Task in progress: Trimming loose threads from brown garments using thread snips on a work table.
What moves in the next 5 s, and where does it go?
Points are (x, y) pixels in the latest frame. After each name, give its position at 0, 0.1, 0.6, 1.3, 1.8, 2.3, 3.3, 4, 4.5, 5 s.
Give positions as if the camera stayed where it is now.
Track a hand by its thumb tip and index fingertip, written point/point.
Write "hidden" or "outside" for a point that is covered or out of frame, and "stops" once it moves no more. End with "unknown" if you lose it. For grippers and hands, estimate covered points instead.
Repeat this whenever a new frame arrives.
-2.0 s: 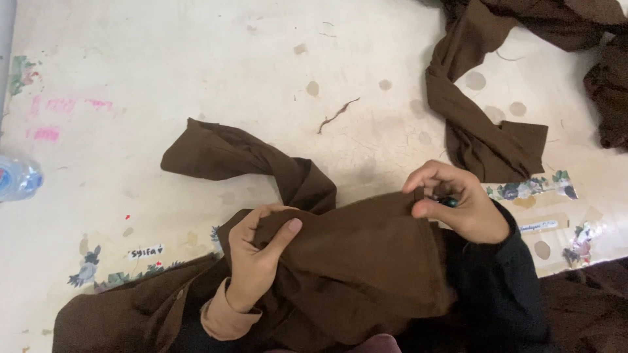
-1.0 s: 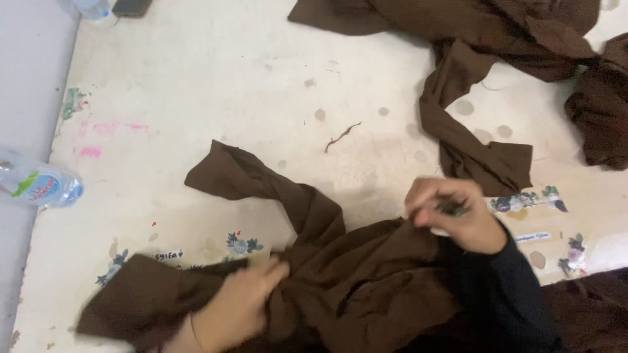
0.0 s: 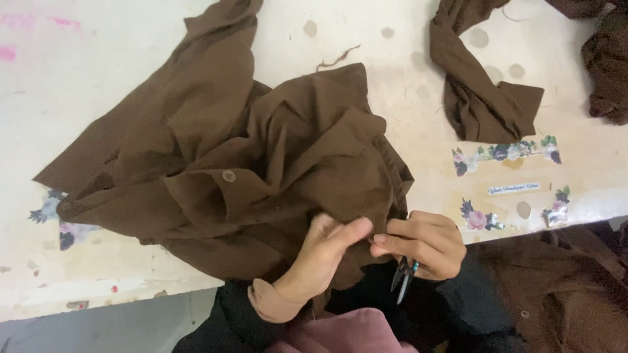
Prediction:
brown button-up shirt: (250, 172) (256, 171) (259, 167) (258, 164) (254, 167) (249, 171) (250, 175) (250, 183) (251, 185) (245, 186)
black and teal thread snips: (404, 275) (416, 271) (430, 243) (398, 242) (419, 249) (475, 219) (373, 257) (362, 245) (345, 260) (381, 278)
left hand: (369, 231)/(343, 242) (380, 233)/(362, 236) (377, 224)/(363, 247) (370, 212)/(358, 228) (386, 222)/(394, 236) (291, 254)/(260, 222) (317, 248)/(301, 222) (263, 248)/(264, 231) (272, 253)/(276, 235) (271, 253)/(271, 231)
right hand: (369, 247)/(379, 236) (396, 238)/(387, 236) (413, 264)/(428, 234) (378, 240)/(403, 244) (393, 247)/(422, 227) (441, 196)/(450, 200) (363, 264)/(365, 254) (349, 260)/(356, 239) (329, 277)/(334, 258) (352, 294)/(354, 262)

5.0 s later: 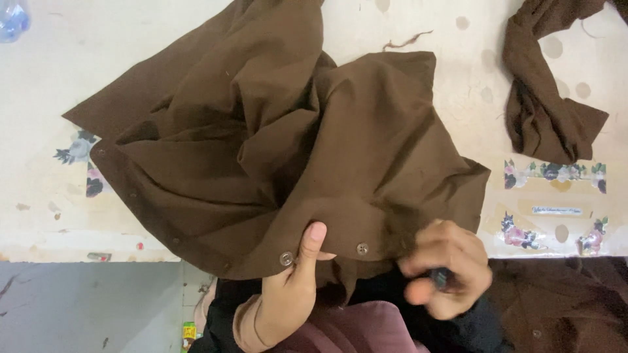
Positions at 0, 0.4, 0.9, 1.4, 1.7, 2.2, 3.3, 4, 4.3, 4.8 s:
brown button-up shirt: (299, 157) (298, 159) (299, 162) (298, 161) (299, 166) (292, 161) (286, 158) (280, 165) (282, 163) (294, 163)
black and teal thread snips: (439, 277) (393, 254) (404, 244) (364, 267) (359, 271) (386, 205) (362, 257) (317, 256) (318, 259) (361, 226)
left hand: (319, 232)/(317, 209) (326, 234)/(325, 213) (273, 233)/(276, 203) (295, 240)/(301, 207) (299, 240)/(314, 212) (230, 222)/(264, 257) (229, 214)/(251, 239) (256, 253)/(305, 263) (260, 247)/(308, 262) (212, 214)/(228, 213)
right hand: (406, 288)/(406, 256) (381, 258)/(382, 244) (379, 262)/(390, 222) (348, 282)/(354, 259) (346, 285)/(348, 264) (372, 231)/(389, 194) (337, 241)/(347, 220) (308, 258)/(301, 255) (307, 268)/(306, 256) (360, 211)/(350, 199)

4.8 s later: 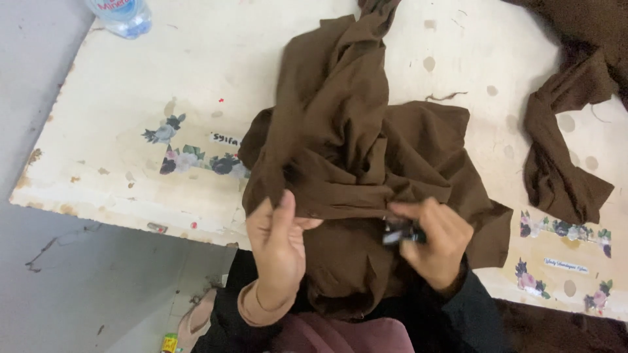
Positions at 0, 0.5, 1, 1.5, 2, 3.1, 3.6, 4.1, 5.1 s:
brown button-up shirt: (358, 167) (363, 167) (366, 168) (363, 167) (364, 170) (362, 134) (395, 66) (417, 59) (470, 30)
black and teal thread snips: (402, 232) (382, 243) (378, 266) (374, 280) (429, 279) (446, 123) (543, 70) (494, 130) outside
left hand: (286, 194)/(299, 197) (321, 228)/(329, 258) (333, 230)/(336, 263) (298, 188)/(295, 179) (310, 222)/(298, 182) (291, 123)/(314, 72) outside (455, 172)/(483, 144) (507, 50)/(495, 61)
right hand: (403, 219)/(396, 207) (364, 250)/(371, 231) (370, 270)/(365, 240) (362, 258)/(356, 237) (393, 243)/(401, 235) (442, 129)/(435, 97) (508, 60)/(510, 58) (476, 123)/(470, 114) (581, 80)/(570, 86)

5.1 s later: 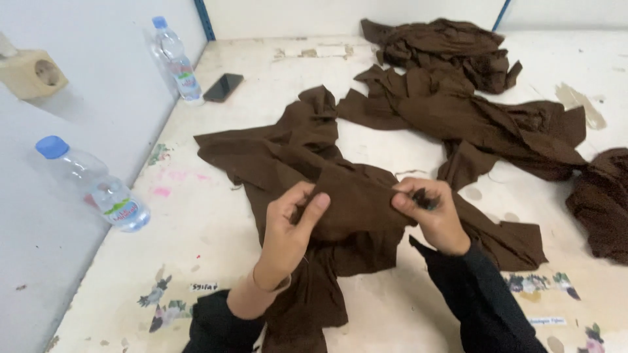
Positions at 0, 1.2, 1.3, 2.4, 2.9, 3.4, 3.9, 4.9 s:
black and teal thread snips: (423, 199) (411, 175) (415, 177) (431, 180) (377, 246) (411, 220) (379, 215) (399, 198)
left hand: (324, 198)/(329, 201) (300, 187)/(310, 185) (295, 180)/(290, 183) (265, 173)/(253, 196) (320, 206)/(312, 220) (324, 208)/(306, 222) (326, 209)/(312, 221) (296, 199)/(291, 213)
right hand: (385, 195)/(385, 198) (393, 163)/(391, 159) (391, 170)/(390, 172) (403, 179)/(405, 188) (346, 228)/(349, 206) (396, 237)/(387, 217) (364, 221)/(368, 205) (388, 183)/(380, 179)

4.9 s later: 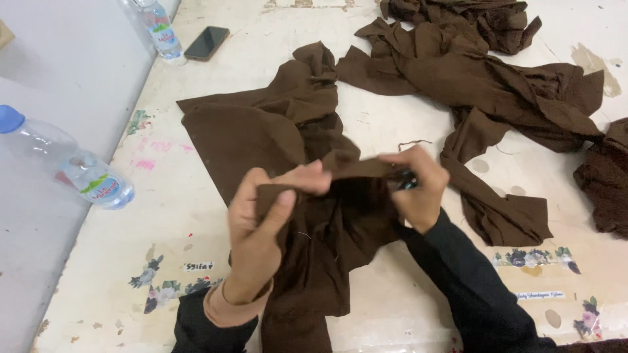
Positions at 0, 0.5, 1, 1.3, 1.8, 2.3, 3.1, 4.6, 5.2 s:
brown button-up shirt: (299, 176) (312, 185) (307, 192) (294, 185) (314, 142) (305, 220) (310, 225) (294, 233) (295, 231)
black and teal thread snips: (405, 179) (468, 150) (411, 185) (372, 192) (534, 38) (440, 264) (408, 237) (410, 262) (394, 288)
left hand: (289, 192)/(284, 208) (291, 181)/(290, 183) (303, 210)/(292, 165) (283, 203)/(288, 221) (218, 142)/(228, 168) (287, 294)/(278, 288) (305, 290)/(307, 293) (252, 276)/(248, 309) (298, 284)/(281, 305)
right hand: (393, 162)/(385, 158) (457, 144)/(440, 129) (371, 189)/(372, 189) (355, 197)/(348, 181) (485, 65)/(516, 54) (411, 252)/(400, 247) (419, 243)/(392, 217) (391, 263)/(397, 274) (372, 268)/(374, 260)

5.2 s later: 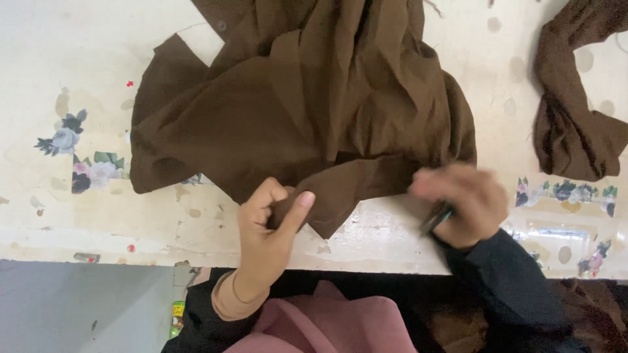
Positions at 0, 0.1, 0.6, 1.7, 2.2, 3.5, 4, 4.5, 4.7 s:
brown button-up shirt: (314, 113) (318, 113) (317, 113) (296, 108) (294, 112) (290, 54) (318, 127) (311, 141) (301, 135)
black and teal thread snips: (438, 218) (409, 242) (388, 215) (427, 209) (472, 181) outside (523, 233) (555, 229) (593, 192)
left hand: (306, 193)/(279, 219) (318, 199)/(288, 222) (327, 216)/(321, 206) (212, 244)/(184, 217) (158, 220)/(149, 179) outside (80, 135)/(91, 165) (52, 171)/(92, 202) (109, 158)/(113, 195)
right hand: (410, 184)/(420, 176) (375, 213)/(382, 198) (374, 200)/(353, 204) (407, 201)/(412, 181) (461, 147)/(453, 146) outside (487, 245)/(480, 223) (511, 221)/(510, 218) (578, 158)/(579, 156)

